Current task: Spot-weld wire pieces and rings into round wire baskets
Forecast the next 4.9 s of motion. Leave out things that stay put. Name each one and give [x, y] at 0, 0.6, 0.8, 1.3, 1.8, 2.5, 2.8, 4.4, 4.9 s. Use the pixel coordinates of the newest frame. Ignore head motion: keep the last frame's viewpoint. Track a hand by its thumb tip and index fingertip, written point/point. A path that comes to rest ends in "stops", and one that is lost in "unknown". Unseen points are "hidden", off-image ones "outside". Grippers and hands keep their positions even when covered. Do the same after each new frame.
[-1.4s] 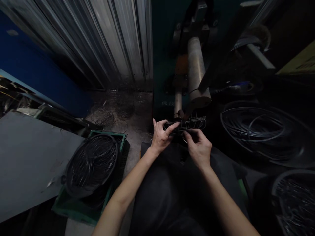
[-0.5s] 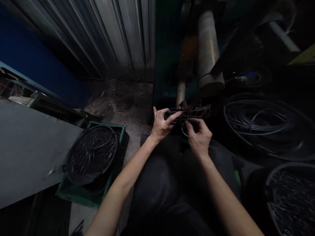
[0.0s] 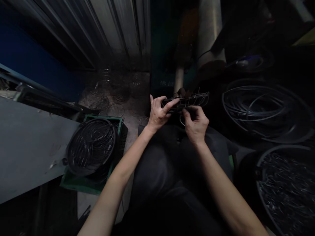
round wire basket: [186, 102] [186, 122] [188, 137] [187, 138] [187, 122] [186, 110] [187, 107] [183, 108] [185, 143]
short wire piece: hidden hidden hidden hidden [194, 120] [184, 113] [185, 109] hidden hidden
left hand: [171, 110]/[175, 99] [171, 127]/[179, 113] [178, 143]/[187, 126] [171, 139]/[176, 124] [168, 128]/[183, 114] [168, 118]/[175, 102] [169, 115]/[174, 100] [166, 115]/[172, 100] [172, 148]/[170, 124]
right hand: [185, 110]/[186, 110] [266, 163]/[268, 169] [254, 170]/[264, 183] [286, 173]/[297, 185] [193, 125]/[193, 125] [185, 116]/[185, 115] [185, 113]/[185, 112] [227, 131]/[230, 124] unknown

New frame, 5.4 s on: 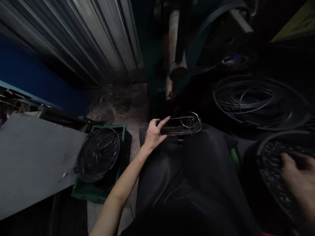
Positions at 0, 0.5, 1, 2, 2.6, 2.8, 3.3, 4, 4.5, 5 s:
round wire basket: [178, 125] [175, 117] [172, 110] [173, 104] [173, 103] [173, 103] [180, 131] [179, 132] [181, 136] [179, 119]
short wire piece: hidden [177, 116] [173, 110] [172, 105] [172, 104] hidden hidden hidden hidden hidden
short wire piece: hidden hidden hidden hidden hidden hidden hidden hidden [209, 160] [220, 141]
left hand: [164, 133]/[167, 117] [163, 125]/[168, 110] [161, 120]/[163, 105] [163, 113]/[163, 100] [162, 112]/[163, 100] [162, 112]/[162, 99] [173, 140]/[176, 122] [172, 137]/[173, 122] [171, 138]/[182, 124] [166, 127]/[170, 111]
right hand: [271, 148]/[280, 158] [177, 116]/[179, 118] [174, 113]/[174, 114] [173, 108]/[174, 108] [173, 108]/[173, 108] [182, 112]/[182, 108] [252, 168]/[272, 175] [277, 159]/[284, 164] [221, 155]/[219, 151] [218, 144]/[216, 140]

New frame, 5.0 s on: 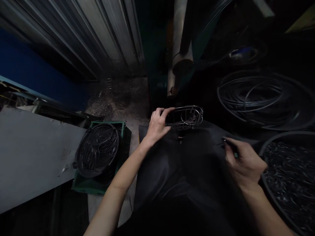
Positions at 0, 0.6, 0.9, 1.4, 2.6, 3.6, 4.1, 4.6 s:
round wire basket: [181, 117] [178, 112] [175, 110] [175, 105] [173, 100] [175, 143] [181, 144] [181, 125]
short wire piece: [223, 142] [186, 117] [179, 109] [175, 107] [174, 103] hidden hidden hidden
left hand: [167, 125]/[172, 109] [165, 121]/[171, 106] [164, 120]/[170, 105] [164, 115]/[168, 101] [164, 109]/[168, 97] [177, 145]/[189, 134] [168, 150]/[170, 131] [165, 132]/[175, 116]
right hand: [221, 146]/[218, 141] [189, 117]/[188, 117] [180, 112]/[180, 114] [176, 109]/[176, 110] [176, 106]/[175, 105] [259, 179]/[272, 187] unknown

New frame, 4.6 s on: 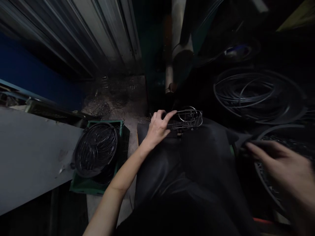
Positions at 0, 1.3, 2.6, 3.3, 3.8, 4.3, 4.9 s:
round wire basket: [180, 121] [171, 101] [170, 96] [172, 115] [176, 134] [180, 131] [174, 122]
short wire piece: [244, 148] [173, 103] [173, 100] hidden hidden hidden hidden
left hand: [165, 128]/[174, 112] [159, 112]/[167, 97] [160, 105]/[167, 93] [163, 120]/[172, 105] [169, 141]/[167, 120] [166, 135]/[167, 121] [171, 126]/[172, 114]
right hand: [235, 141]/[237, 140] [174, 106]/[173, 106] [174, 103]/[174, 101] [254, 139]/[254, 140] [249, 168]/[260, 175] [277, 158]/[278, 162] [189, 125]/[189, 125]

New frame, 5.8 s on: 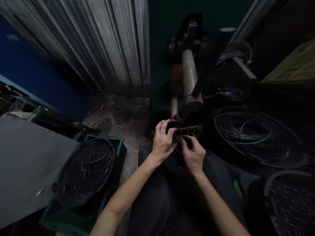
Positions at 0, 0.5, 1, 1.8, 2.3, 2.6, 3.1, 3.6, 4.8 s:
round wire basket: [179, 132] [178, 128] [179, 129] [183, 132] [189, 153] [190, 162] [165, 176] [163, 178] [160, 181]
left hand: [174, 140]/[175, 130] [174, 134]/[175, 125] [175, 133]/[176, 123] [180, 138]/[176, 126] [178, 159]/[172, 141] [176, 166]/[170, 153] [144, 190]/[145, 195] [140, 194]/[143, 204] [129, 193]/[119, 177]
right hand: [182, 139]/[181, 137] [182, 134]/[181, 132] [183, 133]/[182, 132] [199, 147]/[199, 142] [243, 187]/[241, 181] [240, 193]/[238, 189] [230, 192]/[230, 190] [217, 173]/[217, 169] [179, 165]/[179, 167]

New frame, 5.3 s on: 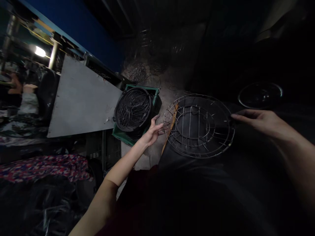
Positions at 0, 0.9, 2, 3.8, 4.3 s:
round wire basket: [198, 126] [199, 126] [253, 89] outside outside
left hand: [162, 124]/[160, 115] [163, 122]/[161, 114] [179, 3]/[177, 43] unknown
right hand: [230, 116]/[231, 118] [232, 115]/[234, 117] outside outside outside

